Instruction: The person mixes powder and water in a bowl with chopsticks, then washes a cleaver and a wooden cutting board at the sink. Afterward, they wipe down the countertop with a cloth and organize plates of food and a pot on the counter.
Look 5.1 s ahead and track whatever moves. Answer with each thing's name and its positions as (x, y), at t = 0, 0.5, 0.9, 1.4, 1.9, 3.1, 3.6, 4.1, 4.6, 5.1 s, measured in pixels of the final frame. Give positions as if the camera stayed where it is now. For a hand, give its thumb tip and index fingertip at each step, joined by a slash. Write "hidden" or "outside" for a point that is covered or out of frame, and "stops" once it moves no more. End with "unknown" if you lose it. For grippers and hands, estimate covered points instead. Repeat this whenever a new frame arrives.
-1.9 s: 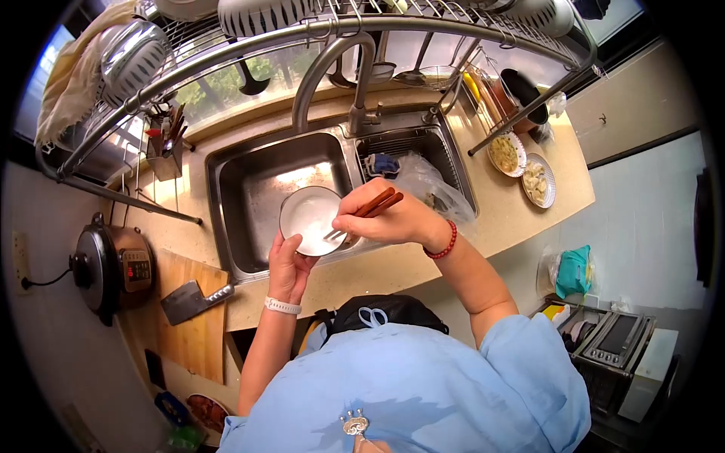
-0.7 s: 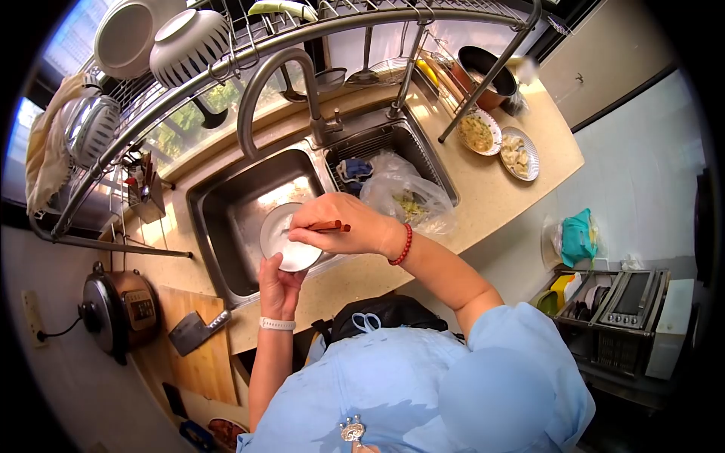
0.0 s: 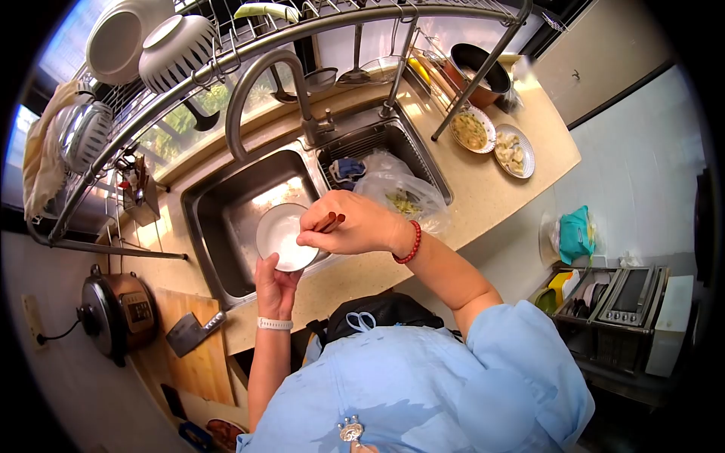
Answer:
small white bowl: (287, 237) (291, 237) (290, 243) (275, 267) (233, 341) (187, 414) stops
pair of red-brown chopsticks: (321, 228) (338, 217) (332, 232) (317, 239) (251, 317) (183, 408) stops
left hand: (274, 254)/(274, 239) (279, 253)/(278, 238) (277, 260)/(277, 243) (268, 285)/(262, 266) (231, 356)/(224, 336) (194, 416)/(193, 416) (195, 410)/(196, 409) (194, 413)/(196, 407) (199, 432)/(209, 422) (238, 449)/(241, 442)
right hand: (303, 236)/(315, 233) (308, 235)/(317, 233) (305, 245)/(309, 242) (291, 260)/(294, 261) (234, 349)/(237, 344) (180, 423)/(176, 424) (182, 415)/(182, 421) (180, 409)/(181, 419) (176, 396)/(159, 399) (170, 389)/(155, 386)

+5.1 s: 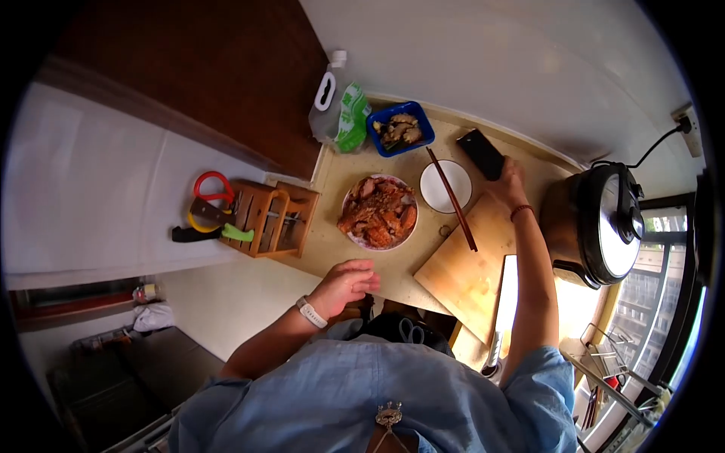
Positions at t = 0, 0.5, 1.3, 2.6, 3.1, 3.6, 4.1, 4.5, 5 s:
black smartphone: (483, 155) (406, 272) (331, 239) (350, 267) (350, 267) hidden hidden hidden hidden
steel cleaver: (505, 304) (505, 304) (505, 304) (506, 322) (501, 402) (505, 419) (501, 423) (502, 424) (501, 412)
tan dish scrubber: hidden hidden hidden (456, 398) (456, 398) (456, 398) (456, 398) (455, 399) (478, 415)
left hand: (368, 272)/(371, 265) (333, 229)/(348, 234) (324, 246)/(328, 252) (447, 364)/(453, 342) (482, 423)/(486, 420) (503, 429)/(495, 428) (502, 430)/(494, 428) (503, 431)/(496, 428) (491, 426)/(494, 421)
right hand: (485, 183)/(501, 160) (427, 304)/(432, 263) (329, 266)/(358, 247) (485, 372)/(489, 370) (466, 442)/(474, 436) outside outside (474, 418)/(474, 415) (480, 430)/(486, 428)

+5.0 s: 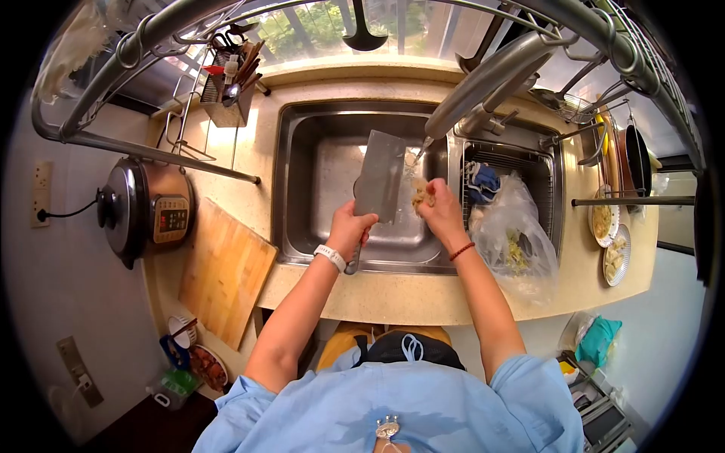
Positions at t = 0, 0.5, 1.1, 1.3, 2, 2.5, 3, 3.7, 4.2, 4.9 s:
steel cleaver: (376, 189) (395, 205) (364, 183) (377, 189) (390, 195) (397, 202) (394, 193) (392, 183) (393, 198) (400, 193)
tan dish scrubber: (421, 195) (383, 165) (413, 217) (400, 182) (436, 148) (445, 167) (391, 177) (366, 201) (418, 148) (394, 171)
left hand: (380, 216)/(373, 212) (391, 232)/(388, 226) (345, 185)/(360, 201) (357, 189)/(372, 206) (379, 220)/(378, 219) (392, 254)/(385, 250) (395, 243)/(381, 245) (392, 236)/(378, 240) (388, 244)/(378, 245) (390, 231)/(388, 228)
right hand: (421, 206)/(421, 193) (396, 175)/(392, 158) (412, 223)/(409, 210) (409, 202)/(410, 189) (437, 144)/(436, 145) (443, 163)/(439, 156) (402, 194)/(402, 177) (388, 211)/(379, 195) (426, 165)/(427, 149) (399, 195)/(405, 166)

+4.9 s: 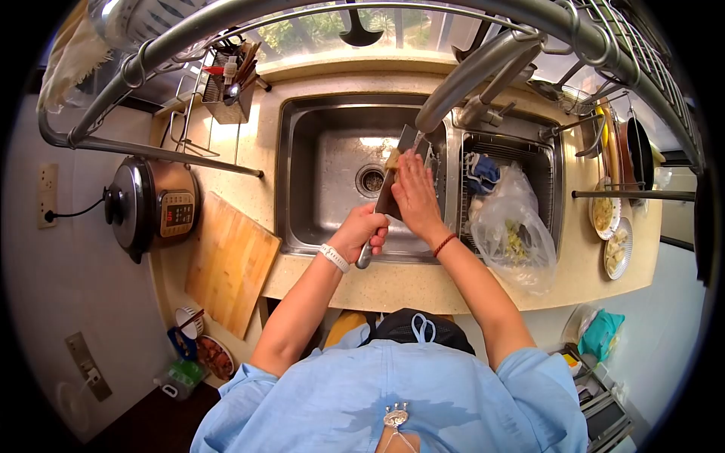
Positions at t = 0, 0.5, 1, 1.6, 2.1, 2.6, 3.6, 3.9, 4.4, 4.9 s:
steel cleaver: (397, 185) (388, 181) (405, 154) (400, 161) (402, 188) (405, 206) (207, 381) outside outside (217, 451)
tan dish scrubber: (394, 162) (383, 171) (423, 193) stops
left hand: (388, 222)/(386, 218) (364, 195)/(376, 216) (399, 165)/(403, 171) (399, 171)/(412, 172) (371, 188)/(379, 185) (333, 267)/(320, 245) (297, 414)/(291, 415) (270, 434)/(262, 440) (257, 438)/(257, 444) (254, 437)/(258, 442)
right hand: (396, 186)/(403, 157) (400, 192)/(395, 169) (493, 137)/(503, 131) (449, 187)/(464, 144) (424, 219)/(427, 204) (418, 211)/(423, 201) (183, 405)/(182, 389) outside outside outside

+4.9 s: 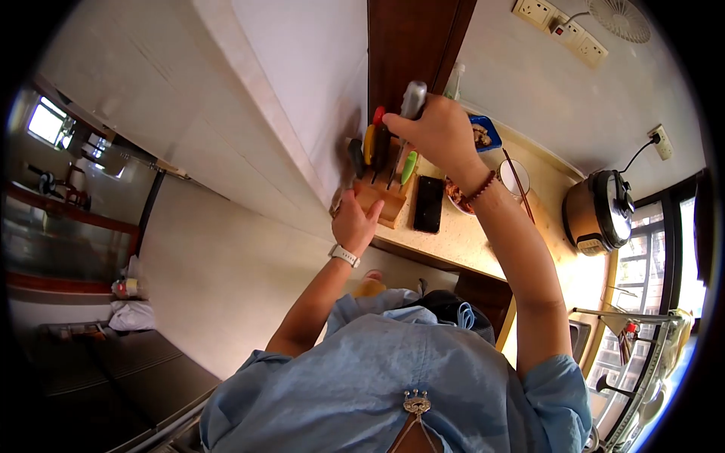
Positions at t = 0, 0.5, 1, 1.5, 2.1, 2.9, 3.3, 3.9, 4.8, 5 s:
steel cleaver: (403, 138) (398, 140) (379, 155) (385, 165) (385, 165) hidden hidden hidden hidden hidden
tan dish scrubber: (500, 388) (500, 388) (500, 388) (500, 388) (500, 388) (500, 388) (500, 388) (500, 380) (543, 380) (529, 389)
wooden cutting board: (531, 252) (531, 252) (531, 252) (525, 255) (520, 277) (550, 358) (552, 374) (551, 367) (539, 373) (538, 372)
left hand: (380, 203)/(355, 196) (380, 202)/(355, 196) (376, 205)/(356, 197) (482, 250)/(474, 237) (515, 265)/(506, 264) (574, 376)/(579, 368) (571, 399)/(576, 392) (568, 394)/(574, 387) (561, 392)/(565, 389) (559, 392)/(563, 388)
right hand: (392, 118)/(413, 124) (390, 147)/(405, 132) (399, 181)/(409, 150) (558, 300)/(562, 304) (561, 327)/(547, 336) (539, 434)/(535, 435) (547, 440)/(543, 440) (521, 395)/(520, 392) (551, 395)/(555, 397) (542, 398)/(541, 397)

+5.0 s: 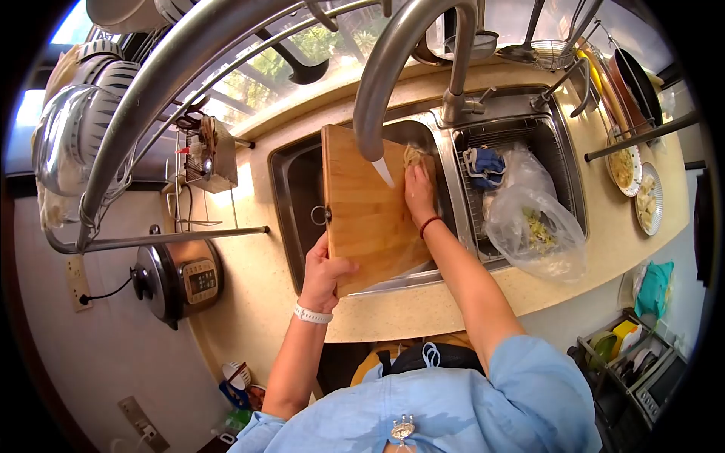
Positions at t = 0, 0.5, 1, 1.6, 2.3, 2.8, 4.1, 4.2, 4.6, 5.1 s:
tan dish scrubber: (413, 157) (347, 138) (399, 201) (372, 228) (369, 145) (389, 160) hidden hidden hidden hidden
wooden cutting board: (374, 210) (382, 206) (382, 191) (406, 184) (411, 217) (389, 222) (412, 223) (410, 229) (323, 248) (285, 283)
left hand: (355, 266)/(352, 225) (362, 252)/(359, 217) (372, 222)/(367, 198) (364, 179)/(372, 181) (367, 226)/(364, 209) (358, 245)/(353, 216) (353, 256)/(347, 224) (348, 260)/(342, 226) (288, 315)/(275, 278) (262, 360)/(252, 346)
right hand: (408, 168)/(409, 160) (347, 150)/(349, 132) (397, 204)/(395, 181) (383, 224)/(381, 195) (363, 148)/(369, 121) (383, 160)/(386, 141) (432, 144)/(438, 122) (366, 200)/(371, 163) (406, 191)/(408, 182) (408, 152)/(386, 160)

